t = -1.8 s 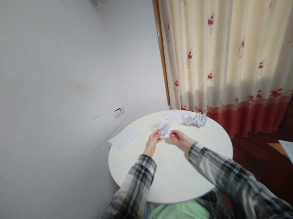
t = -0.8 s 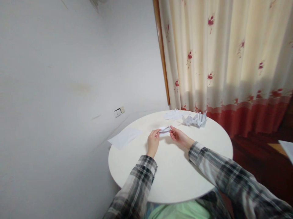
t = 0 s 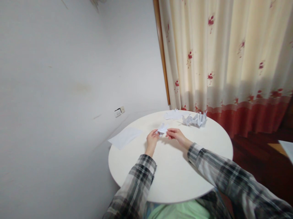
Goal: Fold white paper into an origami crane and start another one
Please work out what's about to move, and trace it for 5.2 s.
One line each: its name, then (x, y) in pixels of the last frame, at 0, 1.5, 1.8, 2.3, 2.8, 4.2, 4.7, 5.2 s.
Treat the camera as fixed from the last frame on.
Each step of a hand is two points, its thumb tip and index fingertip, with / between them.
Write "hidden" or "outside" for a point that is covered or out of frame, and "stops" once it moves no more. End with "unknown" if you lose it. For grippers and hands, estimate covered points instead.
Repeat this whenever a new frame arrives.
white origami crane: (163, 130) (162, 136) (162, 134) (163, 134) (163, 134) (161, 132) (161, 128) (163, 129)
left hand: (159, 133)/(159, 130) (160, 139)/(161, 136) (161, 138)/(161, 135) (160, 139)/(161, 135) (160, 138)/(160, 134) (159, 136)/(160, 132) (160, 133)/(159, 129) (161, 134)/(161, 129)
right hand: (167, 133)/(165, 133) (166, 141)/(164, 140) (168, 140)/(163, 139) (167, 142)/(164, 141) (167, 142)/(164, 139) (170, 136)/(164, 133) (171, 132)/(167, 130) (172, 128)/(171, 125)

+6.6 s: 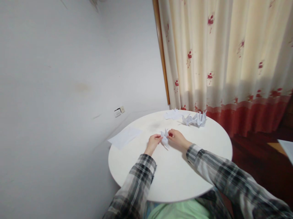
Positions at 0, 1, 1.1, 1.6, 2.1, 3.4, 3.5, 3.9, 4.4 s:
white origami crane: (165, 139) (165, 139) (165, 139) (165, 139) (165, 138) (163, 132) stops
left hand: (163, 138)/(162, 137) (164, 138)/(162, 138) (164, 138)/(162, 138) (165, 138)/(163, 137) (163, 138)/(161, 140) (160, 134)/(160, 133) stops
right hand: (168, 137)/(168, 137) (168, 138)/(169, 138) (168, 138)/(169, 138) (168, 138)/(169, 138) (169, 138)/(170, 138) (168, 132)/(167, 132) stops

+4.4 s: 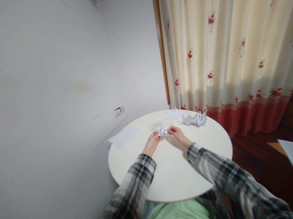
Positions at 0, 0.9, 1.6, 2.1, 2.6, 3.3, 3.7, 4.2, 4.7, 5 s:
right hand: (168, 132)/(167, 131) (167, 133)/(167, 133) (172, 127)/(170, 128) (171, 127)/(168, 129) (169, 130)/(165, 130) (167, 131)/(164, 129) (168, 132)/(165, 129) (170, 131)/(167, 131) (174, 131)/(168, 131) (170, 132)/(167, 130)

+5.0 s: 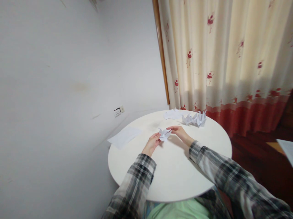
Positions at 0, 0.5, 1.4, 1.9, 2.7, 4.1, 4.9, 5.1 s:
right hand: (170, 132)/(167, 129) (172, 129)/(167, 126) (172, 131)/(166, 130) (172, 130)/(170, 130) (171, 134)/(170, 134) (171, 130)/(171, 131) (173, 130)/(170, 129) (172, 129)/(169, 127)

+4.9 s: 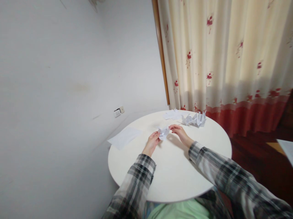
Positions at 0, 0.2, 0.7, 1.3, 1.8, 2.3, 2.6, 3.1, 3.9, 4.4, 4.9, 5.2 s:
right hand: (172, 130)/(170, 129) (172, 130)/(168, 127) (171, 131)/(169, 127) (172, 132)/(168, 133) (172, 134)/(168, 135) (170, 138)/(172, 137) (170, 138)/(174, 137) (170, 136)/(175, 135) (171, 136)/(175, 136) (171, 135)/(176, 136) (171, 132)/(177, 134) (173, 128)/(173, 130)

